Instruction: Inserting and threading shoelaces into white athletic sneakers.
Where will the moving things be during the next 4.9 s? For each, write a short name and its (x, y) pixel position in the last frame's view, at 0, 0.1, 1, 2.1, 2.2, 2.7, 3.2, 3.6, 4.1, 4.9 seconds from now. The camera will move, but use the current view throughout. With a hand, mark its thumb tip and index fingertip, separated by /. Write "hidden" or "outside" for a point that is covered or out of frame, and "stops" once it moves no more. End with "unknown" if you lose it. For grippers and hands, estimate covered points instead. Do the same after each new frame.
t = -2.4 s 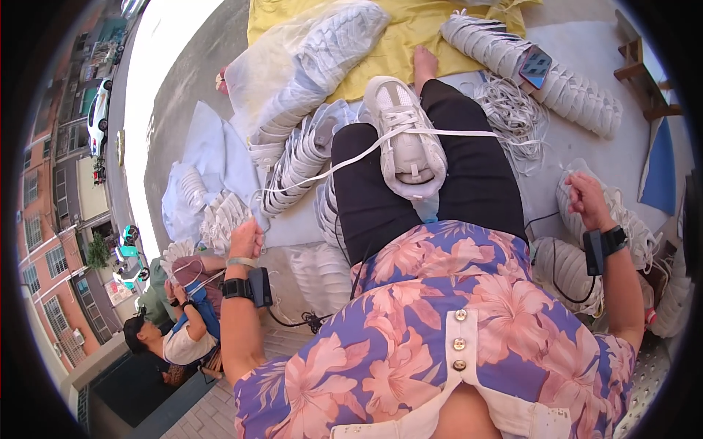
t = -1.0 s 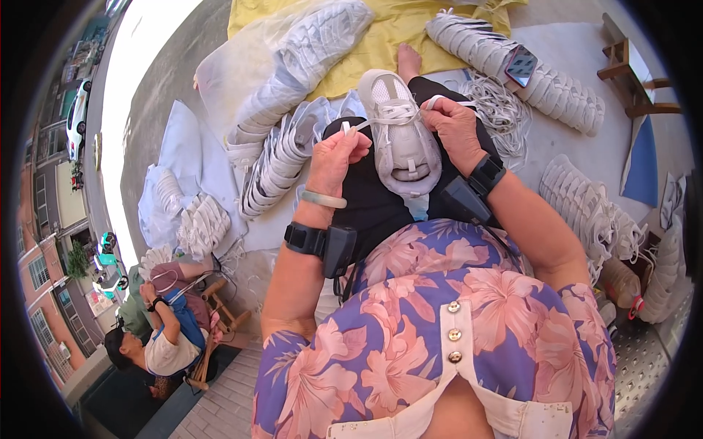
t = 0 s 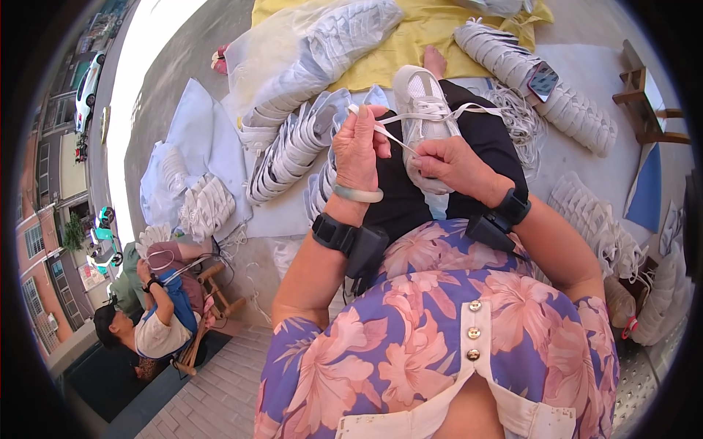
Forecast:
left hand: (364, 108)/(385, 113) (353, 112)/(374, 115) (404, 111)/(405, 123) (424, 133)/(404, 128) (427, 138)/(407, 124) (408, 135)/(412, 115) (417, 140)/(413, 128) (389, 118)/(387, 102) (393, 117)/(392, 112) (390, 130)/(383, 125)
right hand: (415, 163)/(416, 167) (418, 166)/(423, 167) (434, 130)/(426, 119) (433, 124)/(424, 115) (432, 128)/(423, 118) (423, 126)/(428, 124) (595, 222)/(598, 224) (490, 157)/(488, 141) (502, 160)/(504, 158) (429, 152)/(440, 119)

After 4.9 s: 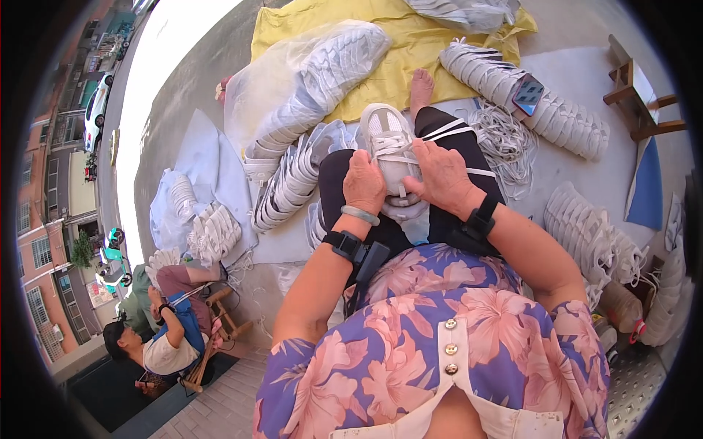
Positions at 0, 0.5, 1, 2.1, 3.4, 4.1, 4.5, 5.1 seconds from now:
white athletic sneaker: (393, 157) (396, 160) (399, 157) (407, 160) stops
white flat shoelace: (394, 149) (396, 151) (407, 143) (405, 148) (405, 148) (403, 156) stops
left hand: (374, 162)/(368, 158) (377, 162)/(372, 160) (414, 155)/(409, 158) (274, 269)/(272, 269) (394, 165)/(386, 165) (326, 237)/(323, 245) (313, 195)/(315, 190) (223, 254)/(223, 256)
right hand: (409, 181)/(417, 148) (418, 174)/(420, 154) (423, 166)/(426, 158) (422, 168)/(441, 134) (421, 151)/(429, 151) (425, 148)/(428, 145) (466, 164)/(467, 164) (618, 183)/(616, 186)

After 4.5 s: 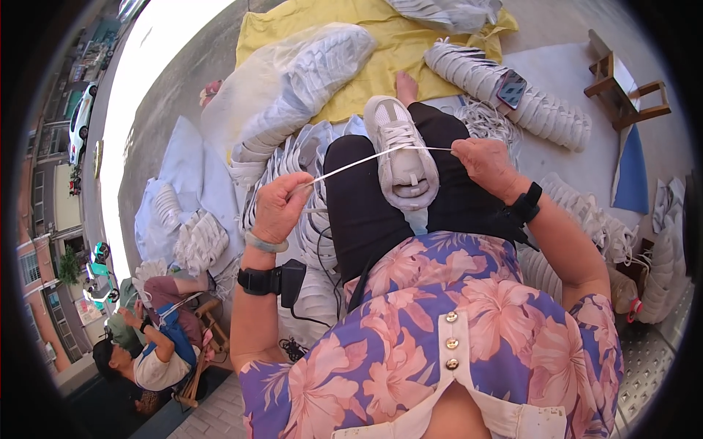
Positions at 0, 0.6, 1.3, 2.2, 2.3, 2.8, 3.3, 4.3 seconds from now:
left hand: (308, 188)/(309, 183) (210, 259)/(210, 262) (373, 151)/(377, 157) (370, 151)/(371, 158) (372, 153)/(372, 159) (377, 153)/(378, 154) (371, 151)/(374, 158) (390, 141)/(380, 147)
right hand: (459, 153)/(460, 153) (604, 168)/(602, 171) (426, 141)/(420, 141) (427, 139)/(429, 139) (425, 141)/(429, 141) (423, 133)/(427, 136) (414, 142)/(417, 136) (434, 139)/(436, 135)

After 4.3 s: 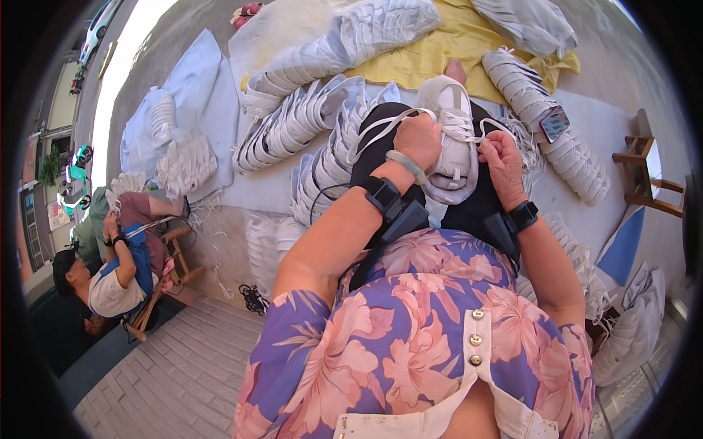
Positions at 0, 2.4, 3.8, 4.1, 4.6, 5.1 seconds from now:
left hand: (439, 125)/(425, 126) (499, 204)/(496, 203) (414, 127)/(414, 127) (413, 114)/(420, 119) (418, 114)/(416, 123) (433, 131)/(428, 125)
right hand: (483, 142)/(485, 139) (510, 215)/(516, 215) (502, 213)/(508, 213) (504, 214)/(510, 215) (577, 223)/(580, 227) (628, 264)/(627, 267)

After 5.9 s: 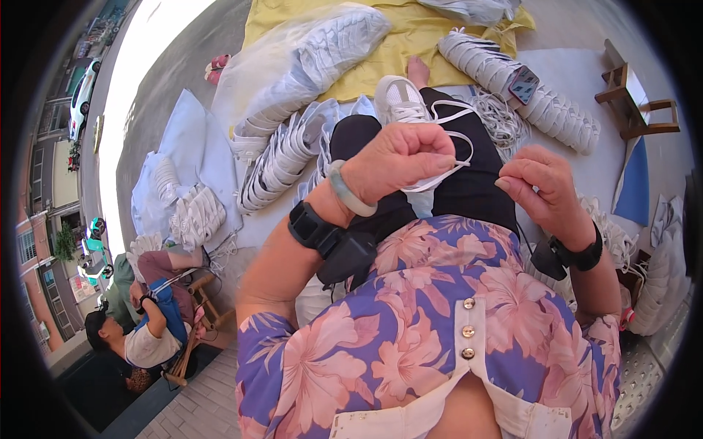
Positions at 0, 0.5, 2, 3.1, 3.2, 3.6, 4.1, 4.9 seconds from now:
white athletic sneaker: (404, 123) (413, 130) stops
left hand: (443, 155)/(444, 158) (377, 127)/(377, 123) (415, 132)/(417, 124) (404, 136)/(400, 128) (401, 137)/(398, 129) (401, 135)/(400, 126) (415, 135)/(415, 127) (425, 137)/(424, 128)
right hand: (503, 185)/(509, 179) (463, 166)/(466, 156) (428, 136)/(425, 125) (525, 160)/(523, 149) (476, 144)/(475, 130) (434, 138)/(439, 133) (481, 171)/(490, 160) (438, 139)/(431, 130)

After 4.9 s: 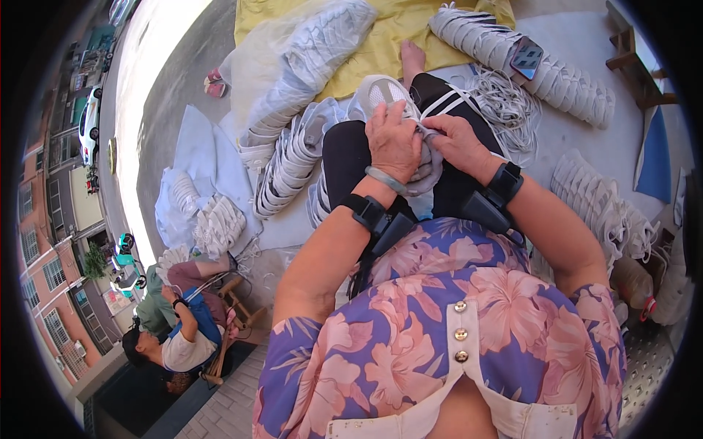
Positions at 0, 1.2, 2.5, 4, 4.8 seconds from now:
white flat shoelace: (418, 120) (404, 124) (389, 133) (414, 112) (398, 118)
left hand: (416, 135)/(413, 127) (290, 217)/(284, 209) (239, 218)/(236, 211) (395, 152)/(390, 137) (391, 153)/(397, 140)
right hand: (429, 136)/(422, 127) (426, 138)/(436, 125) (570, 129)/(573, 131) unknown

